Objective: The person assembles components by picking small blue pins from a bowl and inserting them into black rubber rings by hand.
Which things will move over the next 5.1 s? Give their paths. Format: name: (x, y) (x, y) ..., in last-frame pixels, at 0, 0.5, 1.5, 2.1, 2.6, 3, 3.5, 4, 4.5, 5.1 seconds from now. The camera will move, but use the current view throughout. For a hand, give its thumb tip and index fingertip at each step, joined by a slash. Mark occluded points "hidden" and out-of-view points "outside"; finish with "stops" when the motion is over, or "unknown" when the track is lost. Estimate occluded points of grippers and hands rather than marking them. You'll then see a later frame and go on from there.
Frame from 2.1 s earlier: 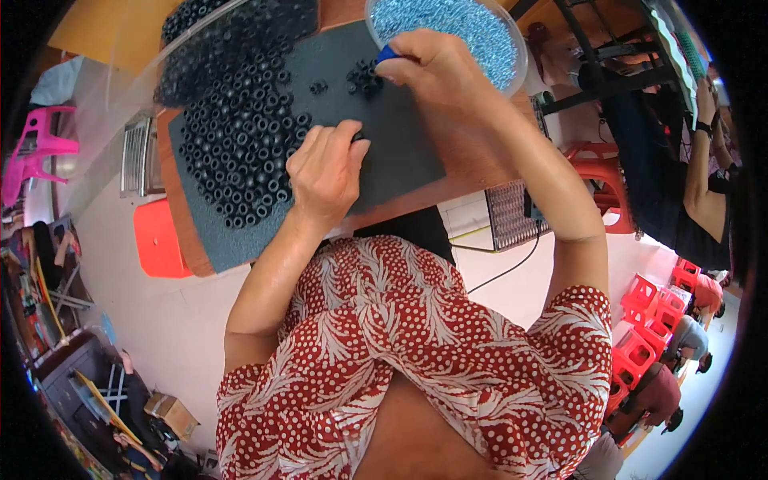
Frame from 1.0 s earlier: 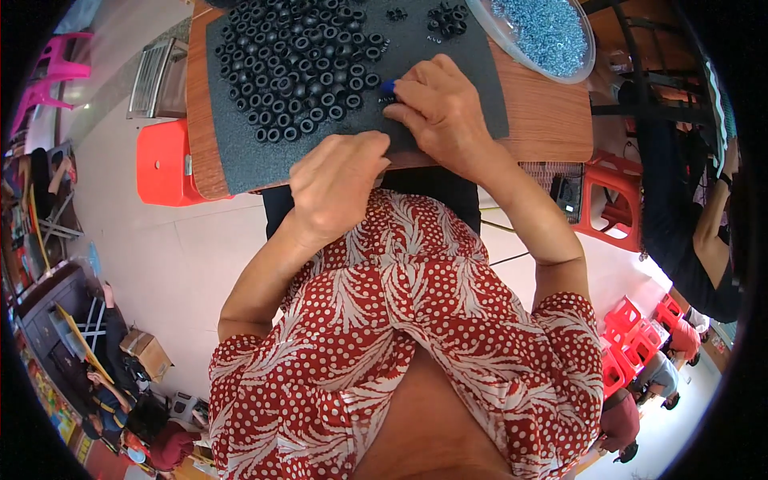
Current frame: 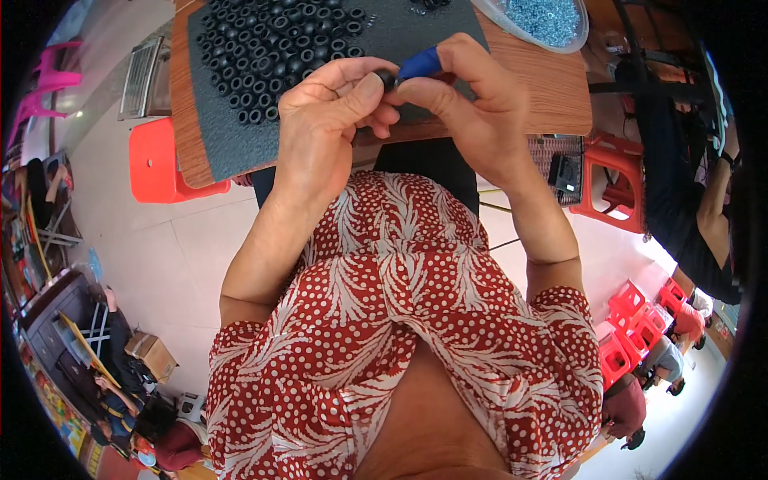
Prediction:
black rubber ring: (385, 80) (382, 74) (396, 67) (398, 76) (400, 83) (405, 94) (394, 76) (408, 54) (412, 56) (414, 59)
small blue spring pin: (397, 82) (412, 79) (404, 67) (403, 76) (403, 83) (408, 94) (399, 76) hidden hidden hidden
small black plastic plug: outside outside outside outside outside (393, 3) (408, 27) (425, 57) stops
left hand: (372, 76)/(386, 67) (365, 65)/(391, 60) (376, 54)/(403, 64) (394, 74)/(412, 77) (386, 75)/(406, 81) (392, 86)/(412, 88) (376, 67)/(400, 69) (392, 50)/(417, 44) (407, 54)/(420, 42) (408, 58)/(422, 48)
right hand: (412, 90)/(423, 83) (429, 71)/(425, 67) (418, 69)/(420, 63) (410, 73)/(426, 75) outside outside outside (440, 64)/(441, 43) (443, 64)/(448, 45) (443, 70)/(453, 52)

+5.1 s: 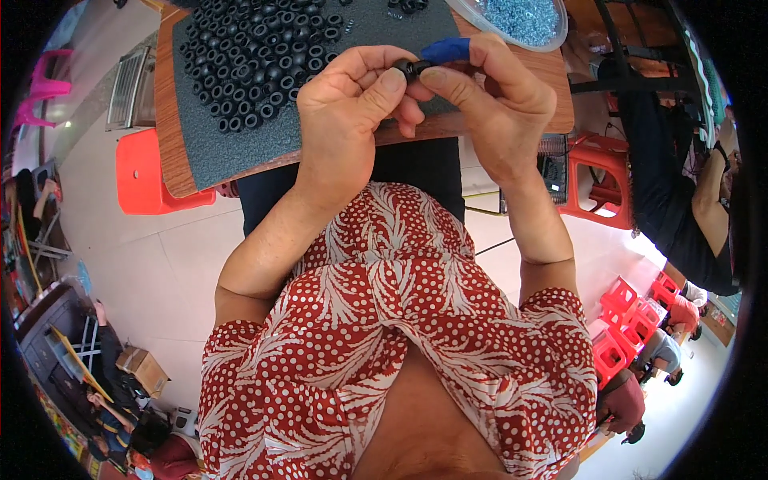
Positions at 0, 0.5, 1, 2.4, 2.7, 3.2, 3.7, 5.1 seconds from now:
black rubber ring: (403, 70) (402, 75) (399, 75) (405, 78) (406, 78) (408, 78) hidden (406, 97)
small black plastic plug: (418, 67) (414, 74) (413, 75) hidden hidden (414, 77) hidden (411, 98)
left hand: (398, 70)/(411, 59) (400, 75)/(409, 63) (400, 78)/(404, 63) (401, 78)/(408, 69) (407, 73)/(414, 78) (397, 68)/(408, 77) (406, 66)/(412, 71) (393, 84)/(412, 101)
right hand: (432, 80)/(441, 62) (426, 88)/(439, 71) (426, 92)/(439, 79) (427, 89)/(441, 82) (431, 96)/(443, 86) (422, 102)/(443, 85) (404, 98)/(428, 91) (402, 108)/(432, 107)

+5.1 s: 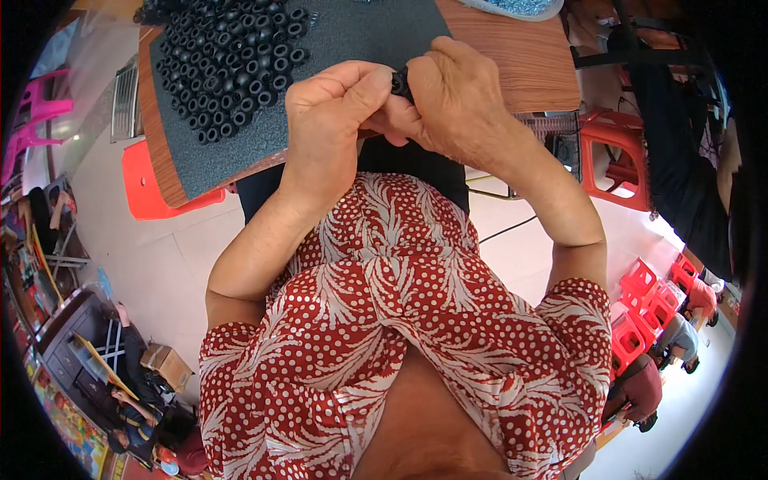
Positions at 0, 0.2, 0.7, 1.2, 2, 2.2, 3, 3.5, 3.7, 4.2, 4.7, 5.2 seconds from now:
black rubber ring: (397, 83) (393, 87) (398, 91) (394, 80) (384, 70) (383, 73) (372, 62) (382, 67) (380, 66) (376, 62) (372, 59) (371, 52)
left hand: (379, 71)/(404, 87) (377, 74)/(402, 85) (385, 81)/(407, 83) (384, 77)/(395, 67) (375, 73)/(387, 58) (376, 72)/(388, 58) (368, 63)/(372, 45) (370, 63)/(389, 65) (373, 63)/(395, 71) (370, 58)/(384, 57) (357, 52)/(376, 50) (364, 44)/(379, 43)
right hand: (395, 95)/(428, 90) (396, 97)/(427, 93) (398, 101)/(430, 99) (395, 100)/(430, 90) (400, 82)/(421, 73) (403, 81)/(422, 75) (394, 56)/(401, 70) (403, 58)/(403, 69) (387, 68)/(413, 68) (375, 51)/(406, 64) (382, 43)/(381, 58) (383, 29)/(387, 65)

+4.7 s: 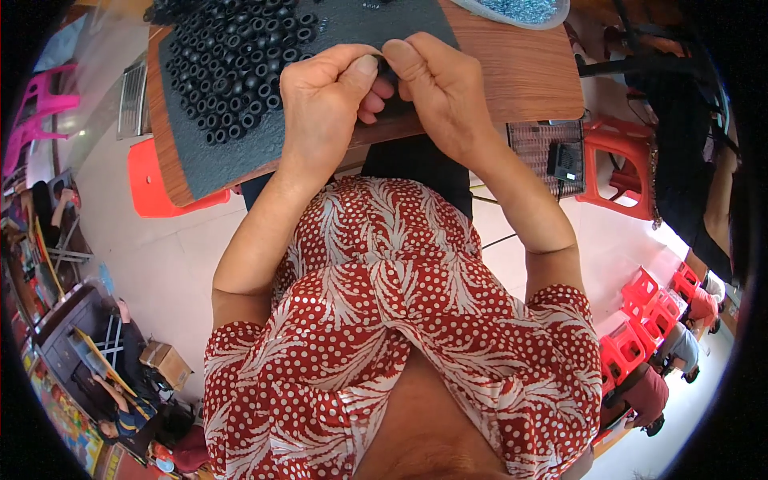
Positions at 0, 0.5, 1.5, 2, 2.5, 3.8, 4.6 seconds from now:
black rubber ring: (382, 66) (381, 59) hidden hidden hidden (430, 64) (419, 48)
left hand: (367, 59)/(385, 57) (374, 51)/(388, 50) (470, 81)/(469, 71) (492, 117)/(495, 107) (486, 124)/(489, 113) (412, 50)/(427, 68) (379, 62)/(402, 75)
right hand: (391, 51)/(390, 65) (393, 37)/(396, 72) (565, 63)/(540, 88) (431, 123)/(441, 67) (427, 146)/(430, 96) (436, 81)/(444, 55) (412, 61)/(441, 50)

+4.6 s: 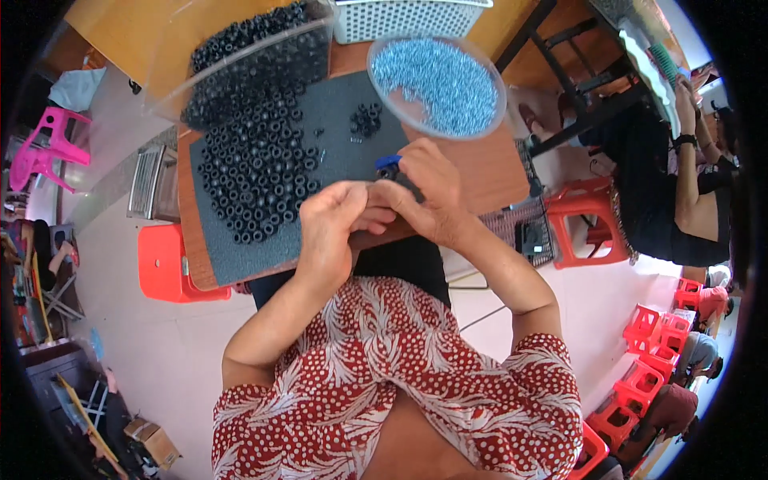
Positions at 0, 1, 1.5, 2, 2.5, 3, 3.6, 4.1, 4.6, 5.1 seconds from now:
black rubber ring: hidden hidden hidden (329, 155) (336, 191) (360, 221) (345, 217) (330, 200) (340, 196) (339, 196)
small blue spring pin: (322, 155) (322, 155) (322, 155) (322, 155) (322, 155) (322, 155) (331, 177) (338, 196) stops
left hand: (362, 185)/(379, 193) (350, 216)/(355, 208) (349, 213)/(350, 208) (324, 199)/(329, 193) (338, 194)/(333, 183) (356, 220)/(362, 209) (339, 214)/(347, 205) (322, 196)/(334, 189) (330, 193)/(341, 185) (328, 194)/(344, 187)
right hand: (385, 184)/(404, 173) (337, 125)/(336, 119) (334, 147)/(332, 145) (334, 155)/(329, 142) (353, 193)/(357, 176) (363, 150)/(359, 144) (347, 145)/(347, 142) (354, 197)/(366, 186) (350, 197)/(377, 194) (351, 155)/(370, 149)

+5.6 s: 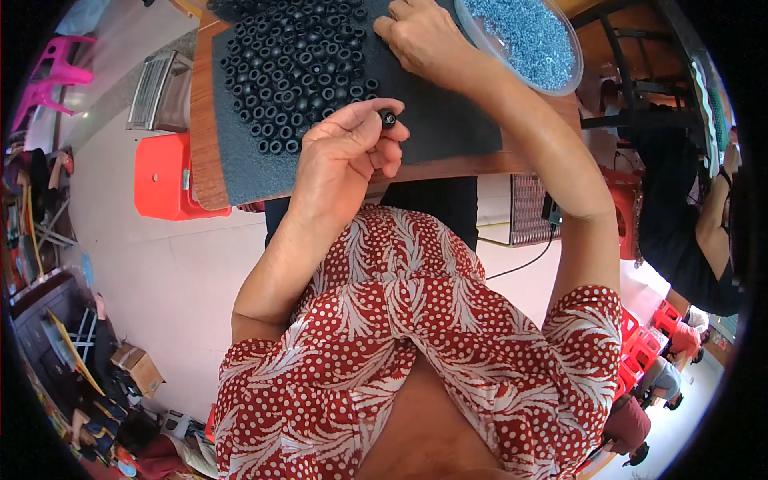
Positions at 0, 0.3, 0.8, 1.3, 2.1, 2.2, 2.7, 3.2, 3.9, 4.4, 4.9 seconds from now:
black rubber ring: (386, 118) (388, 114) (413, 113) (422, 119) (424, 116) (425, 115) (431, 117) hidden hidden (441, 132) hidden
small black plastic plug: (396, 56) (405, 67) (426, 113) (434, 119) hidden hidden hidden hidden hidden hidden hidden
left hand: (372, 112)/(395, 105) (374, 108)/(394, 103) (398, 104)/(417, 99) (414, 112)/(427, 108) (419, 112)/(430, 105) (419, 112)/(430, 104) (427, 114)/(436, 111) (433, 113)/(442, 117) (432, 110)/(441, 114) (432, 121)/(441, 147) (438, 130)/(446, 165)
right hand: (394, 36)/(395, 29) (418, 77)/(423, 59) (438, 120)/(444, 102) (444, 126)/(452, 108) (447, 126)/(456, 105) (447, 125)/(457, 104) (453, 124)/(460, 109) (450, 128)/(466, 112) (428, 140)/(452, 129) (436, 143)/(460, 140) (436, 158)/(456, 150)

